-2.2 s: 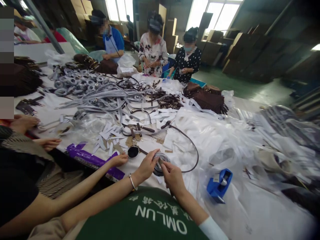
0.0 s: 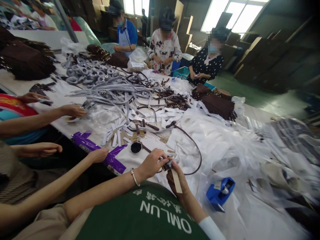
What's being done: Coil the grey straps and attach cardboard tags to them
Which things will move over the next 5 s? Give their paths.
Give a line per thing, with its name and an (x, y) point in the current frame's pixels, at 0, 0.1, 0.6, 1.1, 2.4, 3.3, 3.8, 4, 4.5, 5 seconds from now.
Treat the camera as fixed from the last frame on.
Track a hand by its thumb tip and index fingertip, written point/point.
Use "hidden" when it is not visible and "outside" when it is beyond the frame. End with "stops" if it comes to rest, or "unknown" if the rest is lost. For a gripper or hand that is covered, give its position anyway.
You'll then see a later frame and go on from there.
grey strap: (169, 163) (170, 164) (167, 163) (170, 162) (168, 164) (172, 163) (182, 167) (190, 171) (186, 167) (185, 167)
cardboard tag: (177, 181) (175, 180) (172, 179) (172, 176) (168, 169) (171, 162) (178, 168) (185, 173) (185, 170) (184, 171)
left hand: (169, 160)/(167, 162) (168, 162)/(168, 165) (164, 159)/(163, 161) (167, 162)/(169, 164) (168, 167)/(165, 167) (169, 171)/(173, 162) (178, 172)/(177, 166) (184, 178)/(183, 172) (188, 174)/(182, 172) (185, 175)/(182, 171)
right hand: (173, 162)/(170, 163) (172, 161)/(169, 165) (170, 161)/(166, 164) (175, 161)/(169, 163) (172, 162)/(170, 169) (175, 160)/(171, 164) (181, 169)/(178, 171) (187, 175)/(184, 174) (235, 200)/(231, 202) (225, 216)/(225, 220)

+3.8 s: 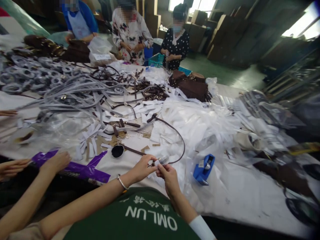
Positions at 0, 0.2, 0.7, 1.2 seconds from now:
grey strap: (161, 161) (170, 162) (166, 160) (165, 160)
cardboard tag: (157, 163) (165, 166) stops
left hand: (157, 168)/(157, 162) (165, 171)/(164, 165) (168, 166)/(164, 165) (165, 168)/(162, 165)
right hand: (160, 165)/(158, 166) (167, 168)/(164, 168) (213, 174)/(211, 176) (208, 190)/(208, 193)

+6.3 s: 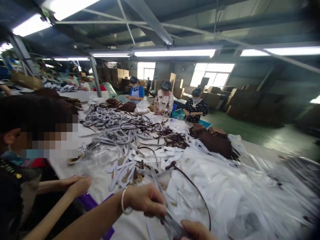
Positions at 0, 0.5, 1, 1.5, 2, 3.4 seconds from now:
grey strap: (169, 219) (208, 209) outside outside outside outside
left hand: (165, 215)/(161, 222) (164, 152)/(161, 155) (184, 223)/(191, 226) (170, 231)/(163, 237) outside outside

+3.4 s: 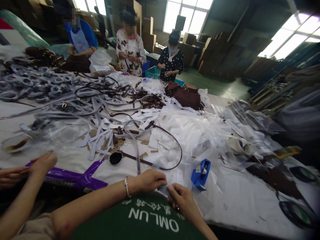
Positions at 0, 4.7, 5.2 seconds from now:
grey strap: (164, 190) (191, 167) (172, 158)
left hand: (166, 184)/(164, 186) (179, 170)/(182, 169) (169, 168)/(177, 181)
right hand: (169, 186)/(169, 197) (203, 156)/(188, 161) (171, 156)/(170, 155)

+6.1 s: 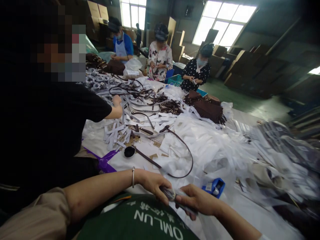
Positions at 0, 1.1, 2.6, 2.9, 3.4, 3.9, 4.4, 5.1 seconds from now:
grey strap: (174, 198) (171, 167) (149, 162) (134, 183) (128, 174) (121, 177) (115, 177) (116, 175)
cardboard tag: hidden hidden hidden (146, 172) (152, 170) (145, 166) stops
left hand: (168, 206)/(169, 199) (172, 160)/(174, 158) (146, 160)/(148, 158) (129, 185)/(131, 181) (130, 177)/(129, 177) (123, 179)/(121, 180) (117, 177)/(115, 179) (119, 175)/(118, 177)
right hand: (177, 198)/(180, 209) (180, 158)/(178, 154) (158, 164)/(156, 162) (149, 176)/(149, 173) (153, 168)/(153, 171) (147, 170)/(148, 169) stops

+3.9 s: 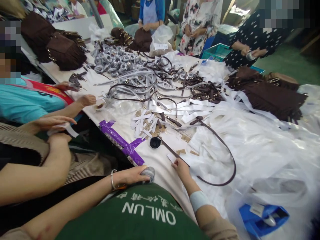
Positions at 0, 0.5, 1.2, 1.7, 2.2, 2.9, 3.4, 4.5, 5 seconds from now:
grey strap: (148, 175) (142, 172) (144, 171) (145, 169) (144, 167) (140, 172) (137, 175) (141, 174) (146, 174)
cardboard tag: (171, 161) (174, 159) (172, 160) (177, 155) (169, 157) (170, 160) (171, 159) (167, 157) (177, 151)
left hand: (151, 179)/(149, 177) (144, 175)/(142, 174) (147, 173)/(145, 172) (148, 172)/(146, 171) (146, 168)/(145, 169) (144, 172)/(144, 172) (141, 174)/(140, 175) (144, 173)/(144, 173) (150, 171)/(151, 173)
right hand: (173, 165)/(175, 165) (174, 163)/(175, 162) (174, 163)/(175, 162) (177, 159)/(177, 161) (172, 160)/(172, 162) (172, 159)/(173, 159) (171, 159)/(173, 159) (171, 160)/(172, 159) (177, 154)/(178, 155)

